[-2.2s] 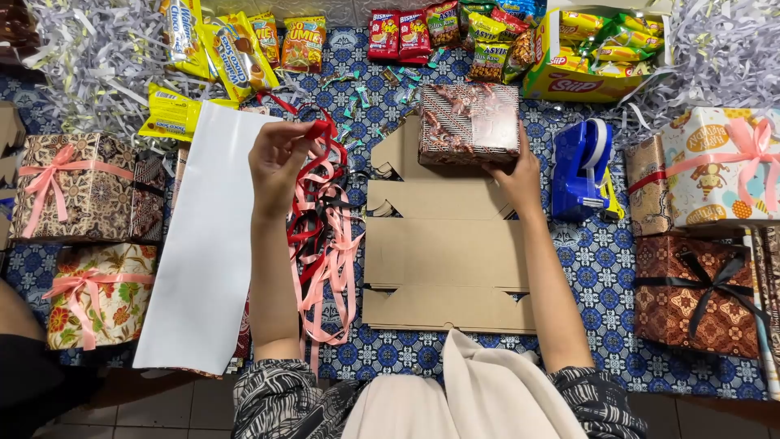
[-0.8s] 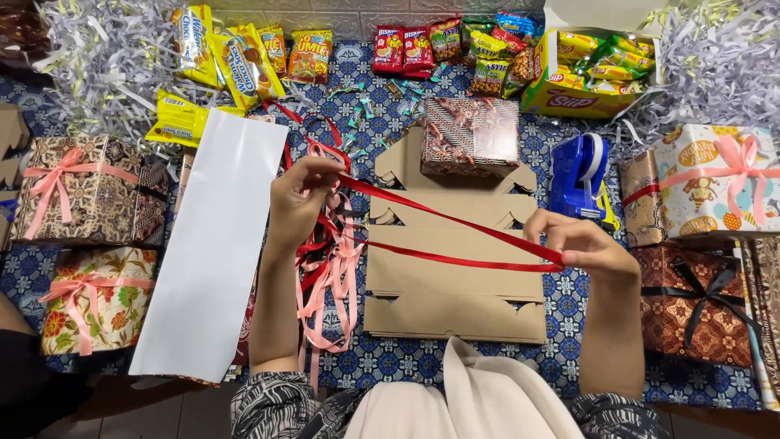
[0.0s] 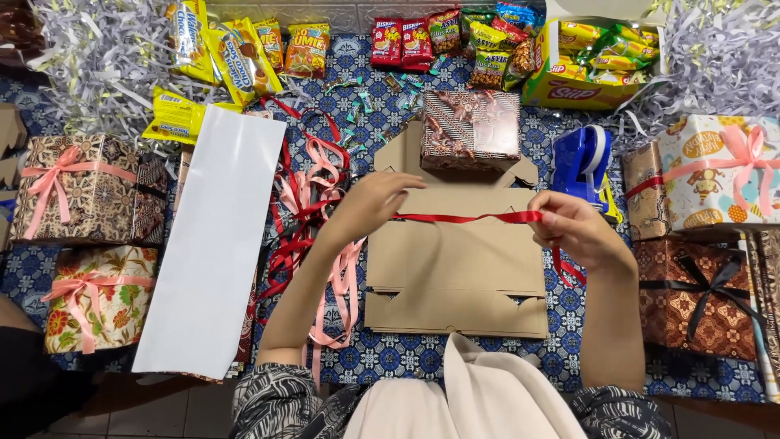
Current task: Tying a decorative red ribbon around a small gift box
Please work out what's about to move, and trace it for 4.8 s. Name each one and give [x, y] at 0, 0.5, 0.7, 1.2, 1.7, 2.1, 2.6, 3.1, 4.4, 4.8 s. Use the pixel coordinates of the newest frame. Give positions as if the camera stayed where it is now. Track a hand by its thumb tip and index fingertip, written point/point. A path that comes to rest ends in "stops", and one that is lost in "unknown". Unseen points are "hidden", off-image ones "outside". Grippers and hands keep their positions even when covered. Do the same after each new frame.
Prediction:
red satin ribbon: [469, 218] [502, 231] [521, 216] [488, 219] [469, 223] [467, 223] [462, 206] [463, 230] stops
left hand: [407, 195]/[424, 185] [457, 243]/[458, 247] [411, 219]/[422, 210] [381, 213]/[397, 213] [337, 207]/[342, 218] [348, 223]/[344, 222] [316, 203]/[320, 205] [329, 235]/[338, 232] [384, 247]/[396, 235] [383, 246]/[394, 238]
right hand: [542, 216]/[534, 220] [560, 226]/[562, 216] [651, 200]/[652, 204] [601, 210]/[582, 213] [607, 216]/[595, 215] [620, 210]/[609, 212] [611, 209]/[604, 208] [607, 242]/[586, 223] [532, 173]/[571, 157] [517, 129]/[542, 124]

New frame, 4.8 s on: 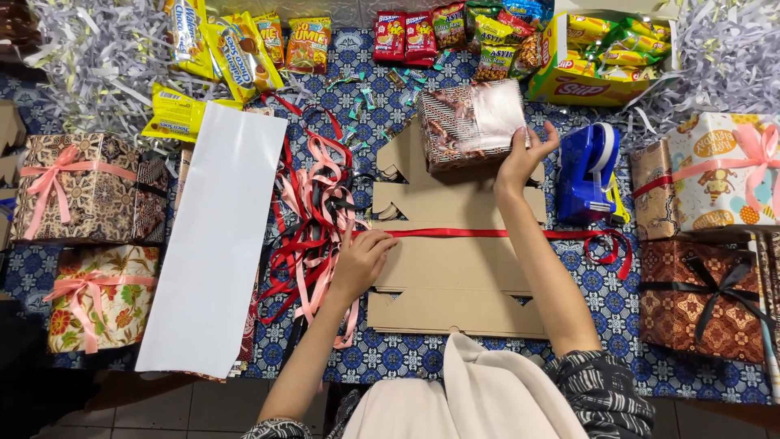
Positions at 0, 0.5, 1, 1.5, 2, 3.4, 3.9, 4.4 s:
red satin ribbon: [463, 233] [420, 232] [420, 233] [425, 233] [421, 225] [422, 213] [416, 212] [520, 221]
small brown striped batik gift box: [472, 124] [478, 232] [476, 232] [477, 231] [476, 229] [472, 216] stops
left hand: [385, 249]/[397, 241] [384, 249]/[397, 238] [401, 232]/[400, 228] [413, 239]/[405, 232] [405, 222]/[402, 217] [429, 210]/[427, 209] [424, 213]/[421, 215] [404, 221]/[404, 227]
right hand: [523, 129]/[549, 124] [497, 185]/[512, 143] [494, 187]/[503, 151] [507, 240]/[522, 204] [529, 225]/[521, 210] [520, 218]/[512, 199] [511, 231]/[516, 225] [531, 236]/[527, 237]

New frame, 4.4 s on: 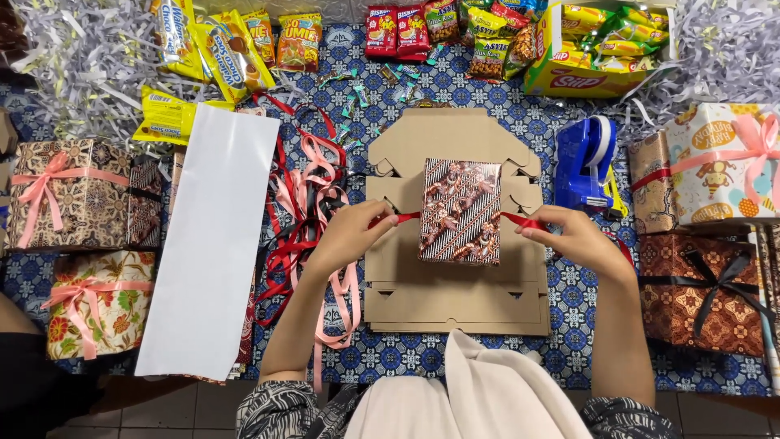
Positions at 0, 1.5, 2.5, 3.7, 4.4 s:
red satin ribbon: [512, 218] [511, 191] [527, 200] [523, 203] [534, 185]
left hand: [394, 221]/[395, 226] [461, 186]/[467, 165] [472, 174]/[494, 173] [489, 185]/[490, 154] [469, 160]/[475, 154]
right hand: [524, 232]/[520, 234] [512, 183]/[506, 176] [535, 177]/[529, 164] [578, 158]/[593, 156] [582, 141]/[551, 137]

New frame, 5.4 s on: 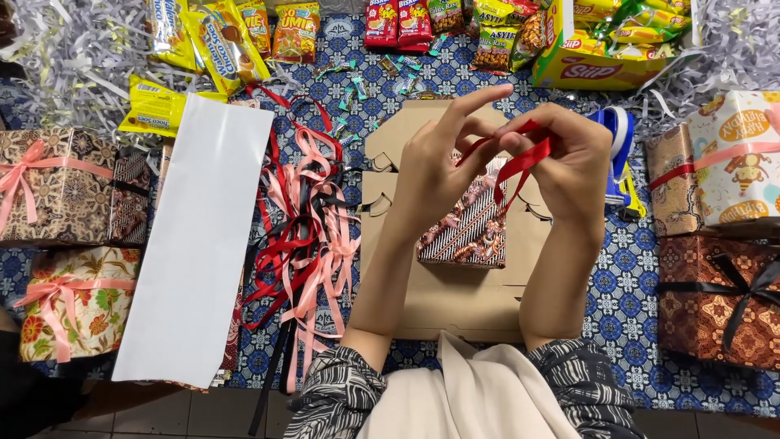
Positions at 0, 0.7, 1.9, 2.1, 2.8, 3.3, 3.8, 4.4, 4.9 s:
red satin ribbon: [518, 159] [516, 111] [564, 155] [571, 156] [512, 118] [510, 109] [522, 80] [519, 100] [505, 88]
left hand: [505, 144]/[501, 93] [494, 141]/[501, 146] [529, 162]/[536, 163] [539, 167]/[556, 151] [513, 122]/[518, 116] [510, 110]/[513, 102] [482, 105]/[485, 100] [501, 131]/[505, 120] [487, 112]/[492, 102]
right hand: [502, 133]/[507, 132] [586, 79]/[558, 57] [655, 122]/[608, 77] [643, 113]/[569, 81] [547, 96]/[522, 126] [492, 146]/[489, 143] [550, 87]/[542, 83] [521, 86]/[523, 82] [517, 96]/[510, 90]

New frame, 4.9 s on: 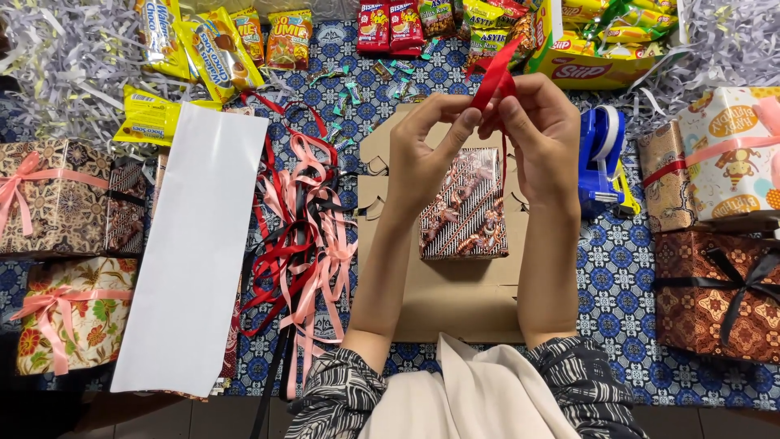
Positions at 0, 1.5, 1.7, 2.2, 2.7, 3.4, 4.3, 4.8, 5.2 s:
red satin ribbon: [494, 93] [495, 108] [487, 106] [499, 87] [519, 93] [510, 107] [529, 87] [543, 92] [542, 98]
left hand: [477, 117]/[482, 107] [459, 118]/[460, 103] [453, 125]/[453, 118] [472, 118]/[473, 101] [475, 116]/[474, 99] [494, 121]/[471, 91] [471, 110]/[479, 100] [448, 101]/[453, 89] [479, 110]/[478, 94]
right hand: [505, 101]/[499, 94] [498, 106]/[499, 95] [485, 113]/[489, 106] [499, 107]/[508, 99] [526, 101]/[537, 95] [505, 107]/[510, 98] [565, 80]/[567, 79] [541, 94]/[552, 86] [544, 97]/[552, 92]

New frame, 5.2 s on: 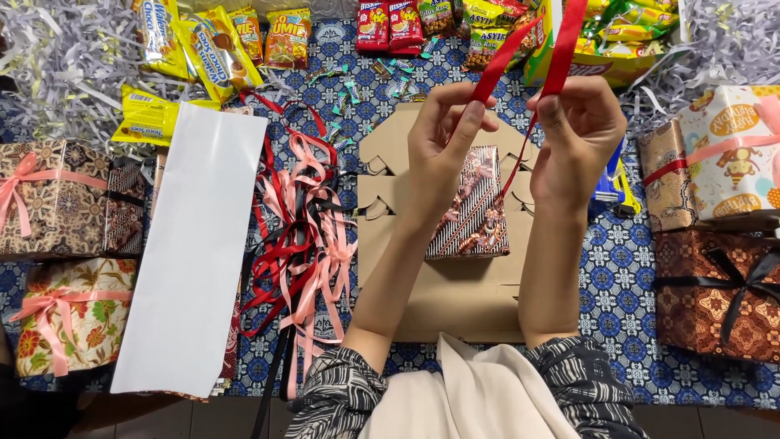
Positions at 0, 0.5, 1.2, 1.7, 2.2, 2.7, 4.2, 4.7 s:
red satin ribbon: [542, 98] [521, 100] [510, 100] [543, 100] [484, 114] [482, 116] [478, 94] [476, 99]
left hand: [479, 110]/[478, 94] [474, 118]/[471, 105] [469, 114]/[469, 92] [468, 104]/[470, 97] [490, 115]/[479, 71] [463, 114]/[439, 55] [489, 120]/[486, 104] [482, 117]/[448, 96]
right hand: [544, 97]/[552, 92] [515, 106]/[531, 95] [505, 113]/[521, 103] [551, 83]/[566, 77] [483, 119]/[482, 106] [467, 134]/[487, 84] [488, 94]/[531, 55] [471, 140]/[484, 75]

